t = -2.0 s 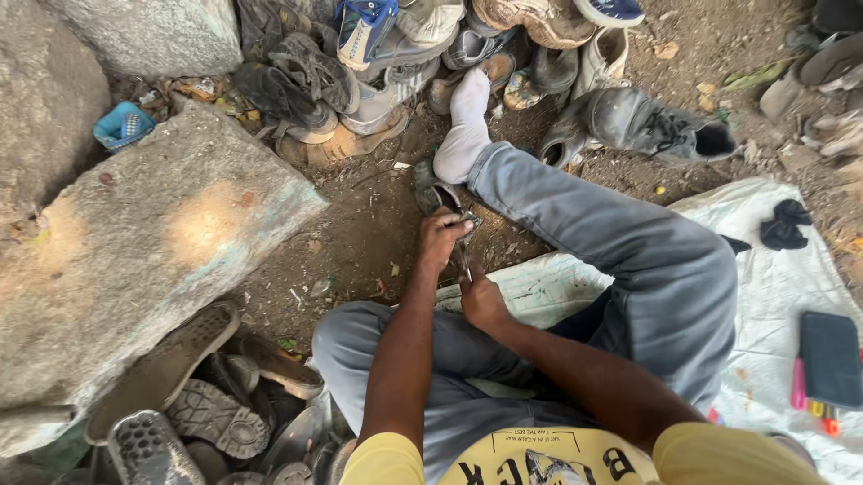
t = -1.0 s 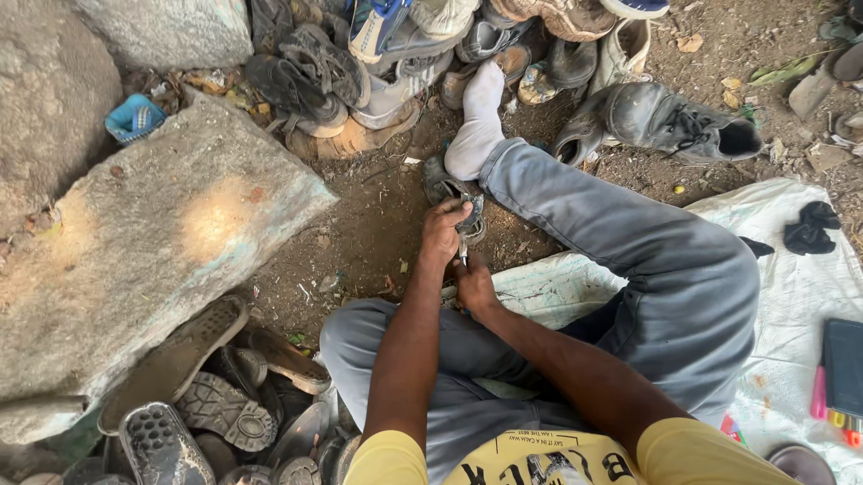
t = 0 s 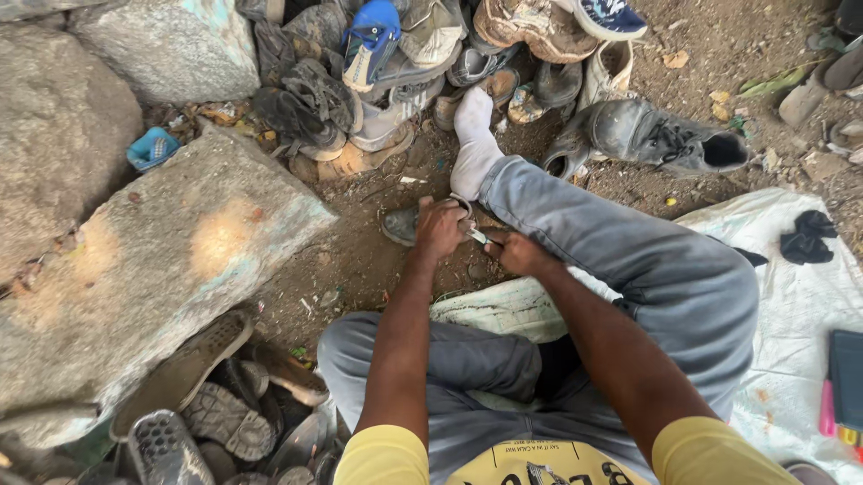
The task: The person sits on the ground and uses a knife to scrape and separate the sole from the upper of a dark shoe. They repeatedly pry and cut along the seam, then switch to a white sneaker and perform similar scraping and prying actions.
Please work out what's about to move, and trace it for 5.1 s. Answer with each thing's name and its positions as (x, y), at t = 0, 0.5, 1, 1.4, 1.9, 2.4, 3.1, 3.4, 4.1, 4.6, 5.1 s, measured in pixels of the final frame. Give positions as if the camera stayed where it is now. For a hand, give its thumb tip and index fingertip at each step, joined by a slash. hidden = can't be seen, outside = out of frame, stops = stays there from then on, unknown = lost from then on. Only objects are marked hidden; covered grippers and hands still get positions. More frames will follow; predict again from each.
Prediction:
knife: (480, 237) (471, 257) (475, 229) (462, 229) (458, 256) (445, 272) (457, 285) (465, 253) (463, 259) (468, 275) (464, 278)
worn grey shoe (upper): (415, 224) (416, 229) (426, 246) (426, 232) (427, 228) (424, 223) (437, 226) (420, 211) (430, 215) (430, 222) (422, 222)
left hand: (471, 225)/(464, 224) (468, 216)/(462, 213) (450, 204)/(444, 210) (452, 217)/(446, 216) (448, 216)/(440, 212) (438, 216)/(435, 212) (450, 252)/(419, 202) (446, 222)/(411, 206) (449, 220)/(417, 206) (443, 216)/(409, 208) (432, 219)/(415, 214)
right hand: (483, 245)/(478, 231) (478, 269)/(481, 260) (475, 243)/(473, 230) (459, 234)/(463, 231) (461, 270)/(464, 263) (457, 293)/(463, 282) (462, 294)/(473, 297) (470, 268)/(476, 267) (467, 273)/(476, 269) (467, 296)/(472, 273) (460, 291)/(468, 277)

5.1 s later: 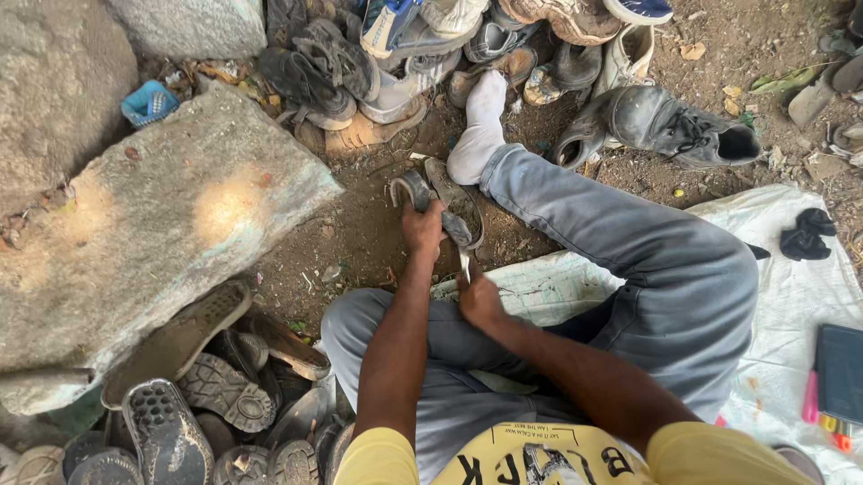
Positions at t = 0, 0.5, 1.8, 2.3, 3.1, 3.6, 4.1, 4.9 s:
knife: (465, 265) (461, 255) (458, 177) (541, 118) (470, 197) (444, 188) (444, 208) (446, 234)
worn grey shoe (upper): (429, 206) (414, 211) (409, 207) (417, 213) (413, 199) (409, 197) (408, 199) (407, 207)
grey-brown insole: hidden hidden (443, 200) (517, 157) hidden hidden hidden hidden
left hand: (440, 203)/(421, 197) (422, 212)/(402, 202) (424, 223)/(382, 205) (422, 214)/(401, 212) (426, 198)/(406, 200) (419, 198)/(407, 200) (416, 198)/(410, 200) (410, 203)/(400, 201)
right hand: (461, 278)/(469, 265) (462, 274)/(469, 255) (454, 211)/(471, 199) (534, 161)/(537, 159) (487, 218)/(486, 207) (445, 196)/(441, 184) (456, 222)/(456, 211) (456, 249)/(456, 236)

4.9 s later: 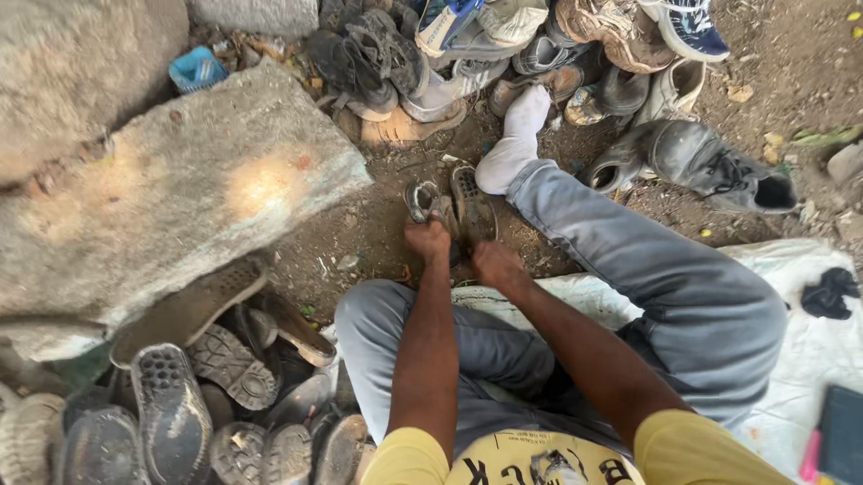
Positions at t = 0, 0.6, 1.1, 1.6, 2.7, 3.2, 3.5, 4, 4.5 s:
knife: (468, 245) (481, 277) (513, 214) outside (728, 162) (736, 164) (721, 159) (626, 182) (483, 223)
worn grey shoe (upper): (430, 212) (399, 212) (473, 218) hidden hidden hidden hidden hidden hidden
brown shoe sole: (473, 207) (473, 207) (473, 207) (484, 207) (576, 212) hidden hidden hidden hidden
dusty black shoe (upper): (619, 160) (619, 160) (619, 160) (619, 160) (619, 160) (635, 133) (476, 166) (467, 184) (464, 185)
left hand: (434, 209)/(425, 205) (389, 207)/(388, 200) (464, 211)/(465, 211) (477, 213)/(467, 221) (581, 221)/(573, 207) (604, 153)/(605, 134) (471, 208)/(453, 200) (456, 224)/(451, 214) (453, 225)/(449, 207)
right hand: (477, 262)/(478, 249) (492, 298)/(495, 301) (525, 235)/(534, 220) (799, 188)/(815, 175) (680, 193)/(698, 176) (692, 187)/(705, 174) (677, 189)/(692, 171) (602, 232)/(610, 211) (503, 247)/(509, 248)

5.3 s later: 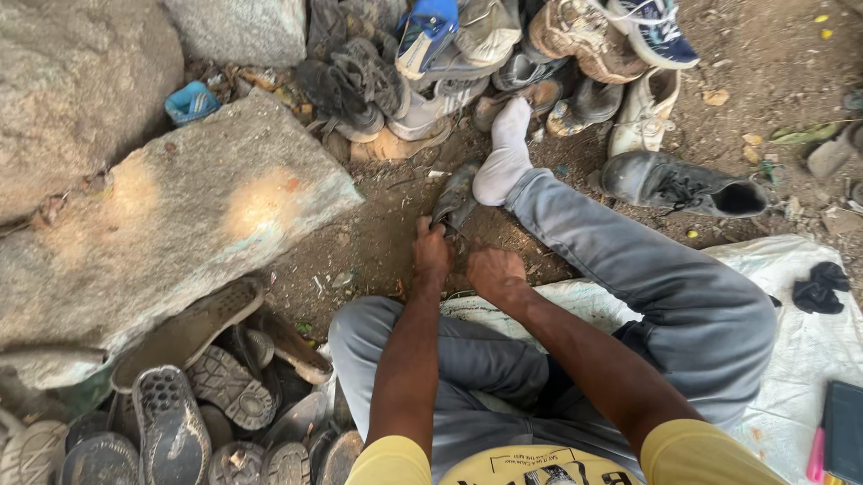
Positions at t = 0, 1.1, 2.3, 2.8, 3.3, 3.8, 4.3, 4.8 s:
knife: (462, 242) (466, 239) (464, 267) (490, 261) (492, 263) (488, 259) (482, 266) (482, 265)
dusty black shoe (upper): (454, 199) (456, 200) (457, 202) (467, 199) (467, 195) (469, 199) (469, 204) (473, 207)
left hand: (444, 239)/(442, 227) (450, 235)/(439, 232) (457, 235)/(447, 231) (487, 239)/(482, 236) (488, 231)/(487, 228) (490, 230)/(489, 224) (487, 225)/(487, 219) (482, 216)/(480, 210)
right hand: (474, 256)/(482, 259) (481, 269)/(483, 263) (468, 282)/(467, 278) (494, 276)/(493, 274) (496, 281)/(497, 272) (485, 272)/(491, 257) (480, 276)/(486, 262) (477, 280)/(484, 272)

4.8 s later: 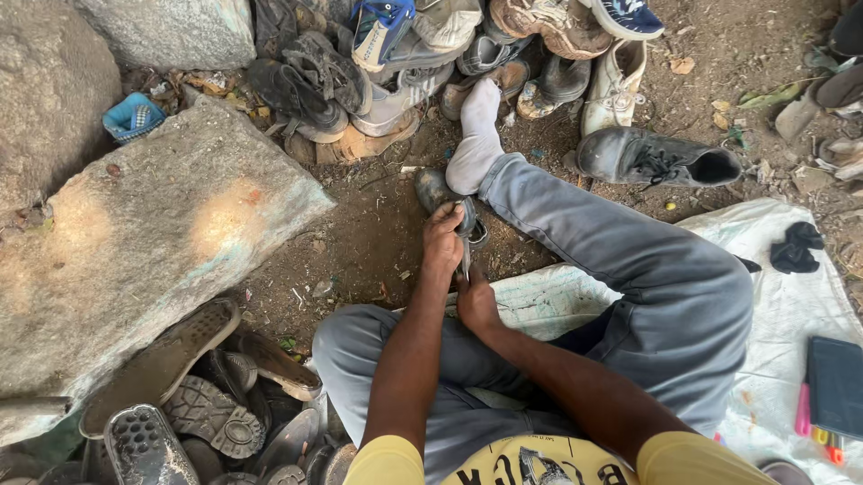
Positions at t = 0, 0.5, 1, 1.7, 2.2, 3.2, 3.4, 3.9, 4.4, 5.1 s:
knife: (465, 260) (474, 258) (482, 237) (458, 246) (454, 244) (454, 270) (474, 261) (471, 238) (472, 266) (468, 275)
dusty black shoe (upper): (448, 203) (456, 204) (419, 235) (423, 224) (424, 220) (434, 210) (430, 209) (436, 207) (434, 206) (440, 215)
left hand: (459, 211)/(457, 205) (454, 240)/(466, 226) (464, 228)/(454, 223) (451, 209)/(445, 207) (446, 205)/(441, 203) (450, 228)/(415, 203) (456, 211)/(414, 212) (453, 208)/(435, 224) (447, 206)/(437, 226) (441, 204)/(440, 226)
right hand: (463, 276)/(468, 266) (473, 272)/(476, 261) (490, 250)/(491, 241) (466, 265)/(469, 258) (455, 254)/(460, 242) (461, 285)/(469, 283) (478, 274)/(483, 264) (475, 248)/(481, 235) (481, 282)/(484, 270) (468, 284)/(474, 274)

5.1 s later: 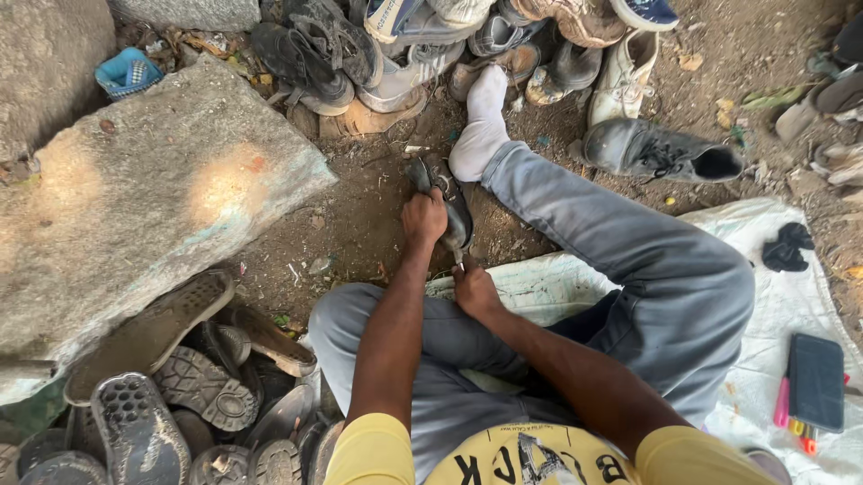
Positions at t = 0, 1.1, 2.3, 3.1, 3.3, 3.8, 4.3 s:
knife: (458, 259) (458, 231) (479, 48) (461, 196) (446, 190) (435, 182) (442, 193)
dusty black shoe (upper): (434, 197) (422, 198) (422, 203) (415, 203) stops
left hand: (436, 186)/(433, 208) (412, 187)/(412, 198) (428, 189)/(412, 178) (419, 181)/(408, 179) (419, 180)/(409, 179) (419, 184)/(410, 183) (417, 186)/(410, 186)
right hand: (458, 268)/(465, 259) (461, 262)/(471, 251) (491, 85)/(494, 52) (468, 201)/(460, 183) (457, 199)/(451, 181) (448, 199)/(441, 179) (458, 214)/(453, 190)

